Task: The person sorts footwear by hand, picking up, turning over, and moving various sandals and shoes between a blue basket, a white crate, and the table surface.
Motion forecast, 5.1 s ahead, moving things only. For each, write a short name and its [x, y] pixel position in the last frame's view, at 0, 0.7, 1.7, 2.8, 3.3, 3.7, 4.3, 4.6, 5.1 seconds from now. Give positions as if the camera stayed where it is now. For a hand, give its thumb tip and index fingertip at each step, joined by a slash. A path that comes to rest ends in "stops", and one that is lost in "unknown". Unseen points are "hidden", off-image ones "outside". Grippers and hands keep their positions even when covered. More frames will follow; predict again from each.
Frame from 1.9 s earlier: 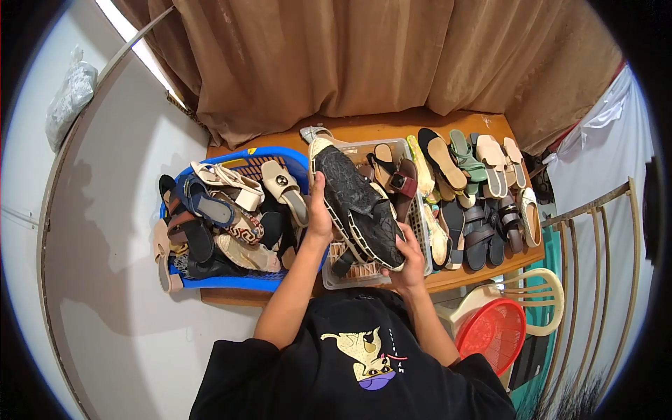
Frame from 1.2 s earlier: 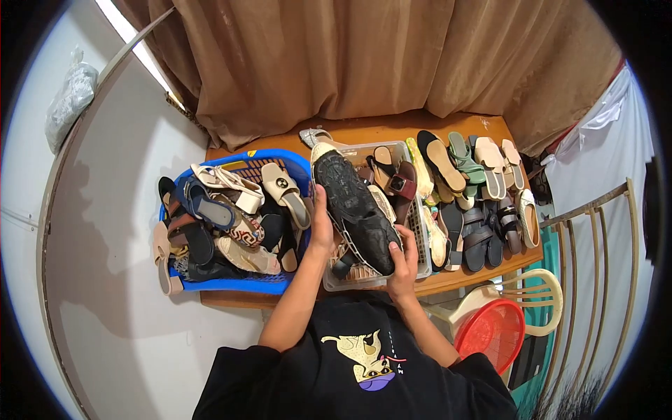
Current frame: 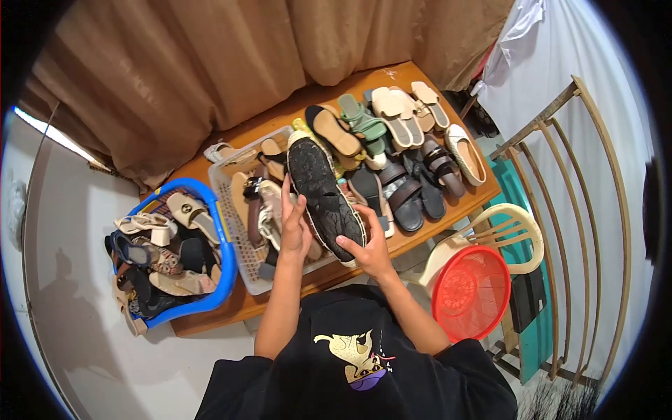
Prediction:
pair of black espadrilles: [323, 197] [426, 164] [421, 101] stops
left hand: [302, 194]/[291, 173] [431, 155]/[404, 140] [445, 131]/[426, 118] [308, 232]/[297, 222] [196, 284]/[194, 283] [176, 294]/[176, 293] [165, 296]/[160, 295] [165, 284]/[159, 286] [152, 251]/[129, 252]
right hand: [336, 239]/[351, 206] [435, 195]/[436, 164] [425, 115]/[426, 106] [355, 204]/[344, 190] [230, 269]/[223, 261] [206, 284]/[200, 275] [193, 286]/[188, 277] [175, 281]/[168, 253] [158, 248]/[166, 224]

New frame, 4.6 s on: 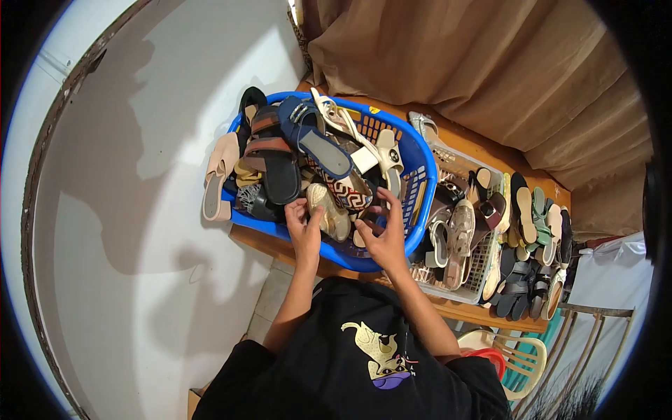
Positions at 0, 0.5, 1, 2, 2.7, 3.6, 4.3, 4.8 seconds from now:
navy blue slide sandal: [314, 139] [312, 137] [297, 137] [392, 176] [400, 181] stops
cream block-heel sandal: [345, 132] [346, 131] [390, 154] [414, 175] hidden hidden hidden hidden
geometric patterned flat shoe: [348, 188] [348, 188] [334, 165] hidden [374, 158] [374, 158] hidden hidden
mint green heeled sandal: hidden hidden hidden [336, 182] [336, 182] [319, 174] [370, 154] [357, 158]
left hand: [320, 207]/[305, 200] [360, 172]/[325, 144] [305, 171]/[295, 163] [410, 224]/[386, 193] [348, 212]/[345, 206] [301, 182]/[324, 191] [308, 185]/[322, 180] [312, 175]/[334, 168]
right hand: [357, 222]/[377, 192] [351, 168]/[368, 151] [388, 194]/[401, 192] [388, 230]/[408, 194] [370, 205]/[366, 187] [323, 184]/[338, 184] [403, 152]/[402, 161] [420, 191]/[422, 187]

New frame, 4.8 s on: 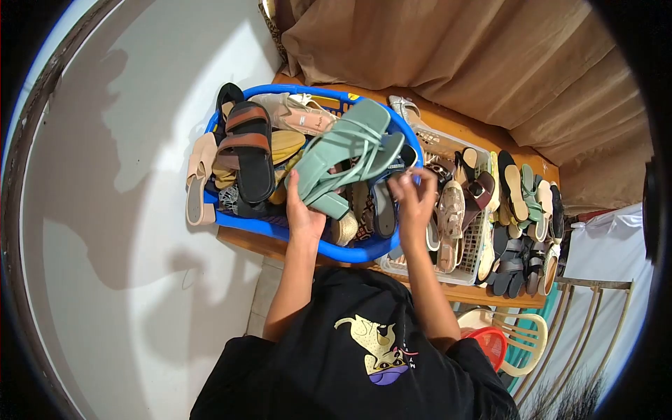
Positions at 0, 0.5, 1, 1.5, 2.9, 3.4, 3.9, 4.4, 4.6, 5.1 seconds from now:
mint green heeled sandal: [338, 147] [396, 172] [429, 197] [482, 217] [496, 271] [509, 250] [518, 257] [523, 256] [525, 233] [523, 255]
mint green heeled sandal: [352, 175] [373, 211] [399, 185] [425, 196] [485, 220] [475, 250] [490, 257] [493, 261] [505, 271] [508, 294]
left hand: [293, 168]/[315, 159] [346, 178]/[351, 168] [384, 231]/[387, 179] [415, 240]/[430, 208] [471, 201]/[491, 227] [484, 236]/[484, 244] [493, 247]/[501, 251] [501, 256]/[499, 249] [510, 266]/[508, 255] [513, 289]/[510, 281]
right hand: [406, 176]/[408, 172] [377, 204]/[377, 200] [423, 232]/[419, 211] [492, 250]/[469, 226] [503, 265]/[510, 247] [515, 246]/[521, 242] [520, 248]/[524, 245] [517, 284]/[520, 256] [508, 286]/[517, 260] [512, 300]/[517, 284]

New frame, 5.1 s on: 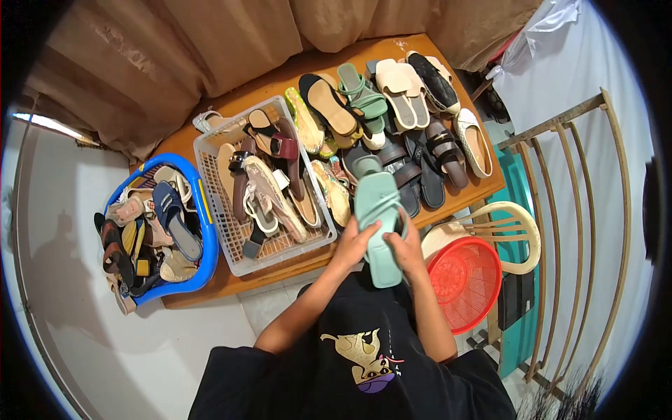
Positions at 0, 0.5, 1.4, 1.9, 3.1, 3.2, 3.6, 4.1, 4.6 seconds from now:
mint green heeled sandal: [370, 170] [358, 154] [373, 166] [360, 165] hidden hidden hidden hidden hidden
mint green heeled sandal: [379, 228] [376, 198] [361, 189] [348, 189] [354, 182] stops
left hand: [378, 221]/[377, 209] [373, 195]/[364, 185] [344, 173]/[333, 163] [338, 174]/[326, 159] [348, 159]/[330, 151] [347, 159]/[330, 152] [353, 180]/[340, 168] [348, 193]/[340, 178] [273, 227]/[272, 219]
right hand: [386, 234]/[391, 207] [384, 197]/[382, 178] [368, 174]/[374, 158] [350, 178]/[356, 166] [353, 162]/[358, 151] [352, 162]/[357, 150] [357, 163]/[365, 142] [364, 187]/[367, 157] [296, 227]/[287, 210]

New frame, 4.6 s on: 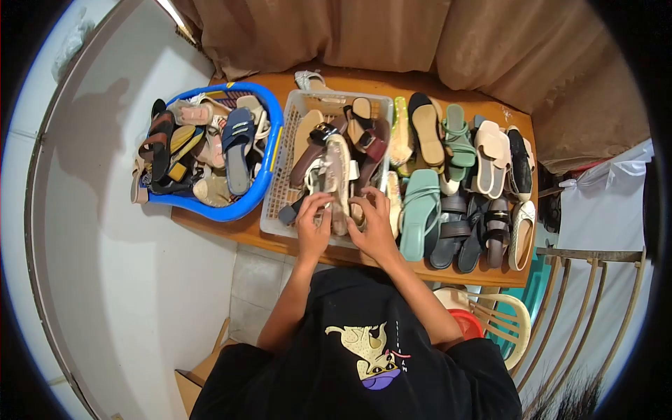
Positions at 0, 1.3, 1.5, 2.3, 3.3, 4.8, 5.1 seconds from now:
beige espadrille mule: [213, 149] [217, 144] [203, 148] [242, 126] [232, 139] [205, 101] [205, 96]
beige espadrille mule: [191, 113] [191, 113] [191, 113] [191, 113] [191, 113] [178, 110] [191, 110]
beige espadrille mule: [213, 190] [213, 190] [213, 190] [201, 169] [213, 156] stops
left hand: [329, 208]/[332, 201] [222, 158]/[220, 156] [204, 158]/[210, 162] [203, 173]/[187, 156] [221, 166]/[202, 141] [200, 112]/[188, 113] [195, 121]/[186, 130]
right hand: [351, 220]/[352, 201] [207, 163]/[212, 149] [197, 161]/[203, 148] [242, 146]/[257, 126] [239, 164]/[253, 137] [203, 107]/[210, 100] [204, 110]/[211, 99]

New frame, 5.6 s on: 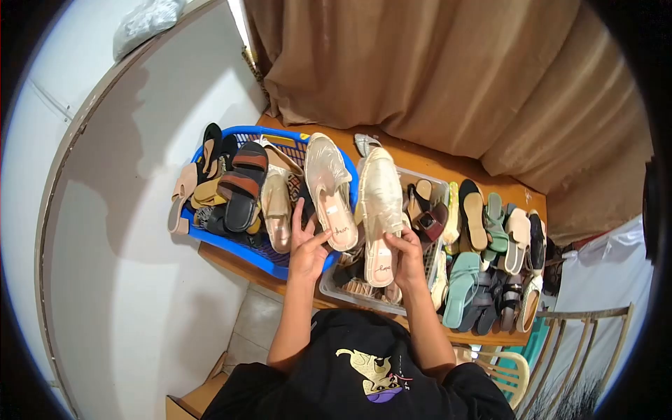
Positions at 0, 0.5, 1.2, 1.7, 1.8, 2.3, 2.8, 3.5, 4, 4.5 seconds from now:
beige espadrille mule: [380, 214] [413, 248] [461, 263] [460, 261] [448, 253] [436, 263] [438, 264] [421, 275] [422, 290] [444, 330]
beige espadrille mule: [331, 190] [382, 232] [392, 228] [395, 218] [385, 207] [402, 199] [412, 205] [433, 217] [441, 232] [473, 281]
left hand: [330, 234]/[301, 199] [386, 255]/[372, 232] [391, 243]/[375, 233] [394, 236]/[381, 228] [386, 228]/[372, 216] [370, 205]/[390, 191] [386, 214]/[406, 201] [421, 233]/[421, 224] [432, 266]/[426, 238] [458, 312]/[456, 282]
right hand: [387, 236]/[384, 220] [417, 268]/[413, 250] [435, 267]/[447, 257] [427, 274]/[449, 256] [479, 284]/[488, 264] [447, 286]/[463, 274] [439, 279]/[456, 274] [429, 261]/[450, 231] [426, 275]/[448, 252] [456, 319]/[474, 300]

